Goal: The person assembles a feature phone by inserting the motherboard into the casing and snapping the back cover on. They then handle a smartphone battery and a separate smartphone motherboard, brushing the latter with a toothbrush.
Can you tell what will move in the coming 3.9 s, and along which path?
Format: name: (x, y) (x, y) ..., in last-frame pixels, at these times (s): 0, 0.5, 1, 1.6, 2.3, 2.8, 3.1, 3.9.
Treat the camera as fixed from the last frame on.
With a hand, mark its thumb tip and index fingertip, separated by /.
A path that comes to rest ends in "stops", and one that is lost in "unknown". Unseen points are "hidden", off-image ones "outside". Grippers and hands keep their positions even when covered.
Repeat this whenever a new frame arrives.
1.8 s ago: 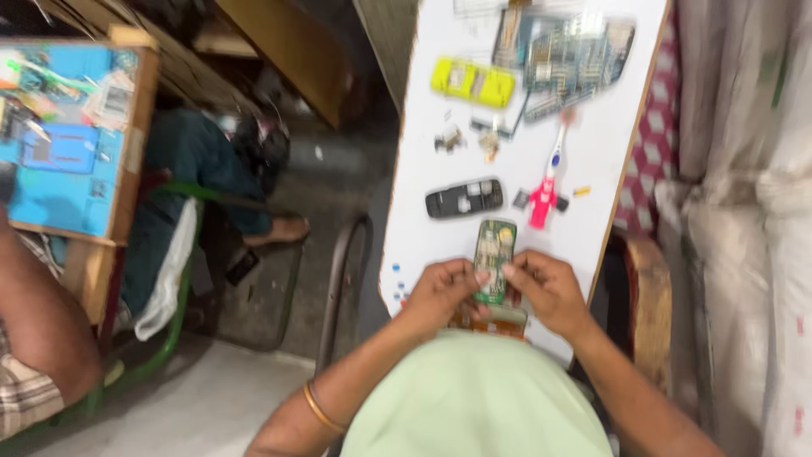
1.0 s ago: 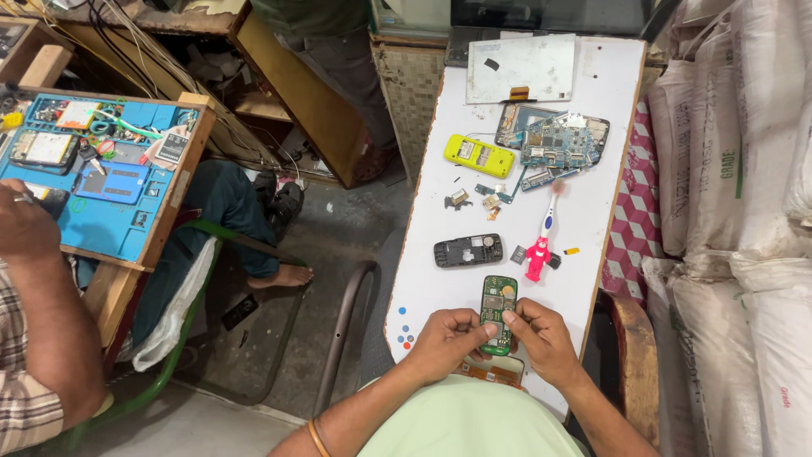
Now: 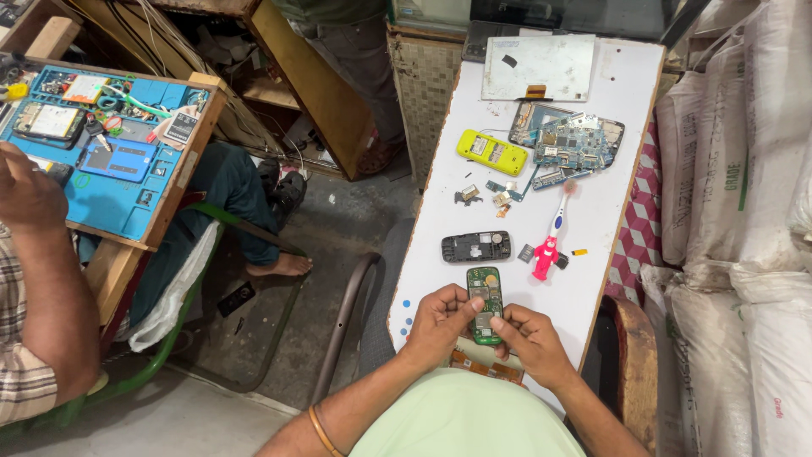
feature phone body with green motherboard: (485, 306) (503, 290) (427, 219) (414, 198) (525, 235) (520, 239) (510, 235) (510, 235)
black phone back casing: (476, 246) (476, 246) (476, 246) (475, 201) (537, 229) (541, 230) (540, 228) (580, 242)
left hand: (477, 302)/(479, 311) (493, 309)/(499, 300) (425, 235)/(431, 232) (412, 215)/(418, 207) (516, 248)/(522, 232) (504, 248)/(514, 239) (489, 241)/(504, 236) (490, 242)/(506, 236)
right hand: (494, 320)/(494, 335) (512, 302)/(514, 320) (491, 245)/(496, 220) (489, 234)/(498, 183) (534, 234)/(550, 207) (542, 230)/(550, 211) (551, 226)/(556, 209) (597, 230)/(560, 219)

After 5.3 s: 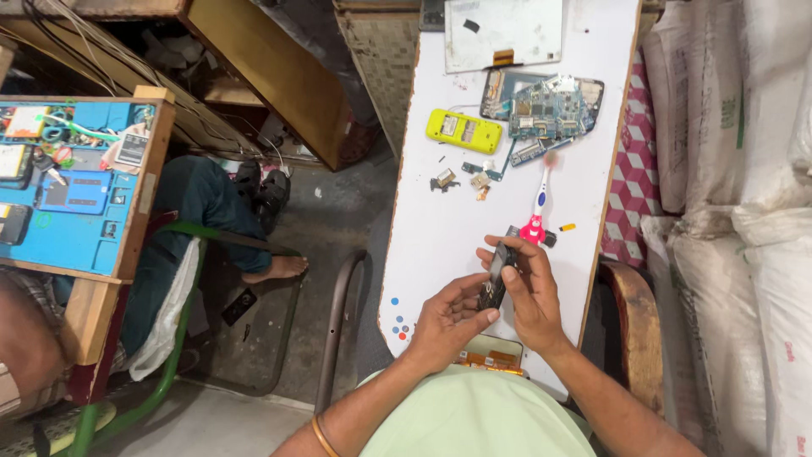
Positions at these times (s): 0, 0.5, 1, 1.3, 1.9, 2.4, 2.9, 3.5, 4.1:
feature phone body with green motherboard: (487, 289) (483, 278) (490, 284) (498, 285) (490, 291) (477, 287) (482, 298) (480, 310) (483, 320)
black phone back casing: (499, 270) (496, 275) (493, 280) (498, 283) (490, 289) (490, 294) (489, 298) (486, 315) (483, 320)
left hand: (493, 317)/(490, 277) (476, 311)/(460, 269) (467, 298)/(466, 277) (476, 298)/(475, 280) (483, 302)/(482, 283) (465, 284)/(473, 279) (470, 281)/(488, 283) (499, 349)/(489, 297) (482, 343)/(495, 320)
right hand: (507, 270)/(503, 242) (508, 270)/(494, 244) (519, 288)/(510, 262) (528, 288)/(515, 266) (514, 287)/(503, 276) (498, 291)/(495, 259) (478, 318)/(484, 272) (500, 331)/(486, 287) (501, 323)/(488, 311)

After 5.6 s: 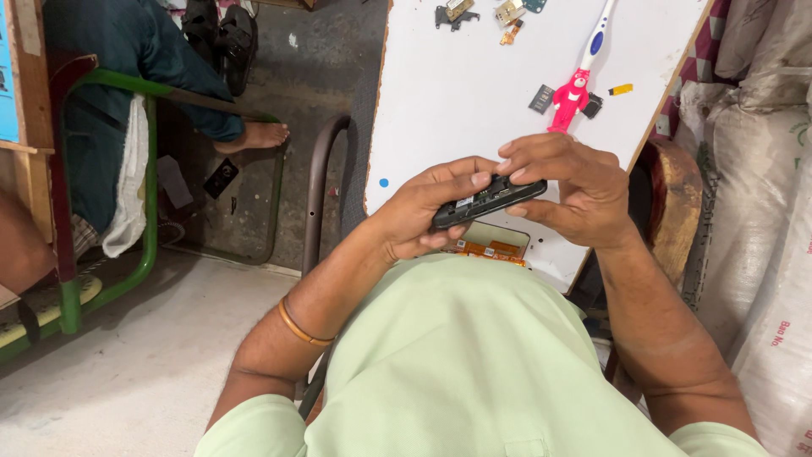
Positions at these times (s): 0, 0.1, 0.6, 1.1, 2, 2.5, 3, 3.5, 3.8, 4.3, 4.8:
feature phone body with green motherboard: (488, 203) (498, 195) (519, 182) (513, 182) (513, 168) (514, 185) (505, 189) (505, 183) (493, 184) (487, 171) (501, 164)
black phone back casing: (488, 199) (498, 193) (519, 179) (513, 180) (513, 164) (514, 182) (506, 186) (505, 181) (494, 181) (498, 172) (501, 163)
left hand: (480, 168)/(507, 175) (481, 166)/(506, 175) (500, 202)/(507, 165) (495, 191)/(500, 165) (479, 182)/(483, 151) (482, 197)/(489, 173) (489, 199)/(492, 174) (474, 194)/(475, 174) (472, 191)/(470, 174) (460, 157)/(472, 181) (488, 184)/(488, 156)
right hand: (507, 213)/(516, 175) (516, 199)/(522, 166) (529, 189)/(531, 161) (527, 189)/(525, 164) (559, 176)/(548, 152) (527, 196)/(527, 171) (512, 195)/(517, 177) (522, 192)/(514, 169) (515, 187)/(506, 171) (505, 194)/(506, 132) (513, 168)/(530, 140)

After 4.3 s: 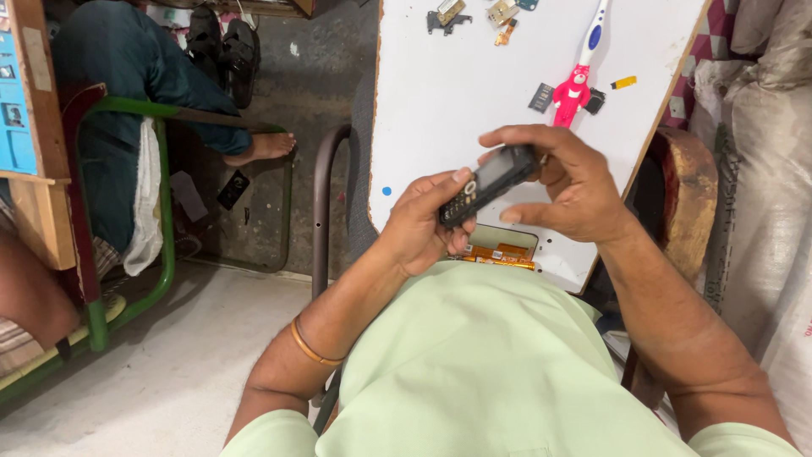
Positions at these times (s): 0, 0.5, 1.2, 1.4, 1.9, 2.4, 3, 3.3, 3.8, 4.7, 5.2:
feature phone body with green motherboard: (488, 185) (505, 177) (502, 194) (497, 196) (496, 207) (493, 171) (472, 191) (488, 199) (488, 203) (508, 211) (502, 181)
black phone back casing: (500, 187) (504, 176) (502, 192) (497, 193) (496, 204) (492, 169) (472, 189) (488, 196) (488, 200) (507, 208) (499, 182)
left hand: (458, 170)/(473, 195) (490, 201)/(489, 168) (486, 209)/(488, 179) (487, 204)/(488, 179) (477, 225)/(479, 196) (489, 188)/(479, 157) (486, 205)/(479, 174) (487, 214)/(483, 185) (496, 214)/(488, 189) (488, 217)/(485, 200) (487, 181)/(478, 123)
right hand: (510, 214)/(507, 141) (519, 181)/(536, 149) (522, 195)/(515, 174) (527, 191)/(519, 172) (512, 223)/(512, 186) (532, 173)/(514, 154) (515, 191)/(512, 165) (509, 206)/(505, 166) (525, 197)/(522, 178) (506, 218)/(513, 196) (486, 210)/(508, 181)

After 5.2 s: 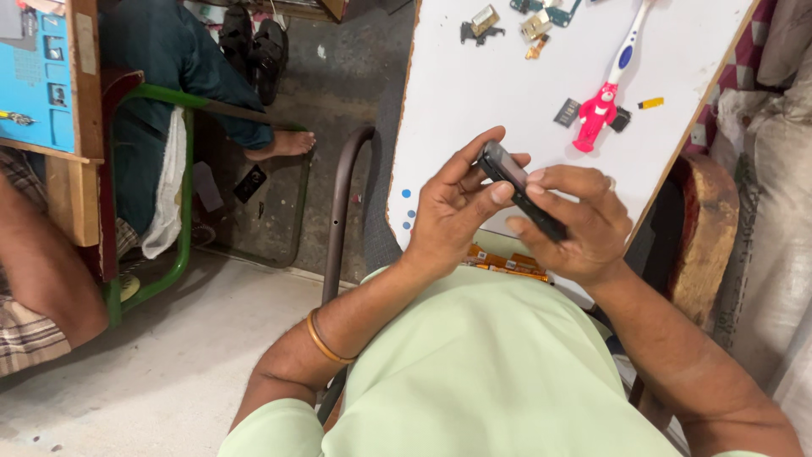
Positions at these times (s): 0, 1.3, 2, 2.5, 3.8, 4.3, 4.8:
feature phone body with green motherboard: (521, 192) (511, 240) (527, 254) (522, 252) (515, 216) (534, 210) (529, 208)
black phone back casing: (519, 193) (511, 237) (527, 251) (522, 250) (515, 212) (534, 206) (528, 201)
left hand: (507, 191)/(501, 133) (529, 251)/(520, 224) (530, 262)/(527, 239) (522, 270)/(516, 235) (500, 222)/(511, 198) (519, 218)/(522, 196) (504, 225)/(495, 211)
right hand: (503, 220)/(528, 193) (529, 269)/(532, 216) (531, 269)/(534, 244) (536, 277)/(539, 251) (554, 217)/(528, 190) (558, 204)/(531, 194) (587, 197)/(552, 182)

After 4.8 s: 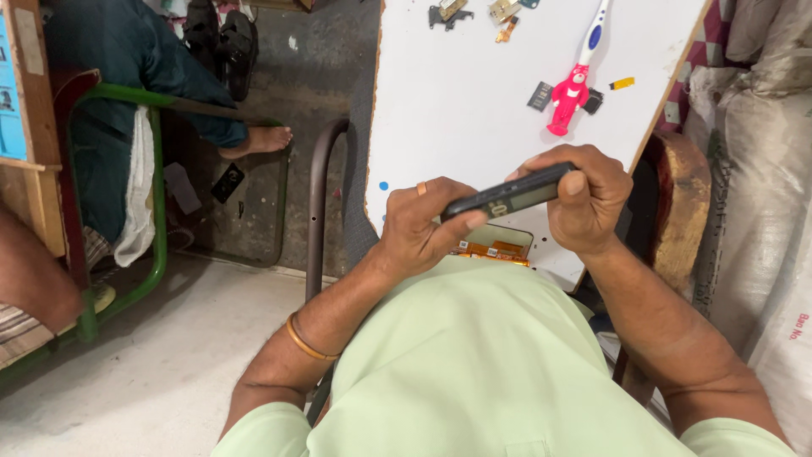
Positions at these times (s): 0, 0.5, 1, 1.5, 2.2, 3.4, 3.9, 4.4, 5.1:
feature phone body with green motherboard: (510, 197) (513, 223) (517, 228) (516, 231) (482, 209) (494, 153) (500, 135) (517, 140) (501, 118)
black phone back casing: (509, 189) (512, 216) (517, 225) (516, 227) (487, 218) (494, 153) (500, 135) (517, 140) hidden
left hand: (485, 216)/(475, 201) (484, 236)/(467, 229) (510, 248)/(513, 212) (508, 233)/(511, 208) (479, 178)/(494, 206) (461, 154)/(485, 182) (463, 132)/(500, 164) (494, 129)/(511, 178) (466, 125)/(492, 126)
right hand: (570, 182)/(534, 168) (584, 217)/(556, 216) (528, 247)/(518, 210) (525, 217)/(534, 221) (500, 233)/(507, 172) (517, 146)/(500, 142) (525, 131)/(511, 141) (524, 136)/(548, 87) (499, 148)/(511, 111)

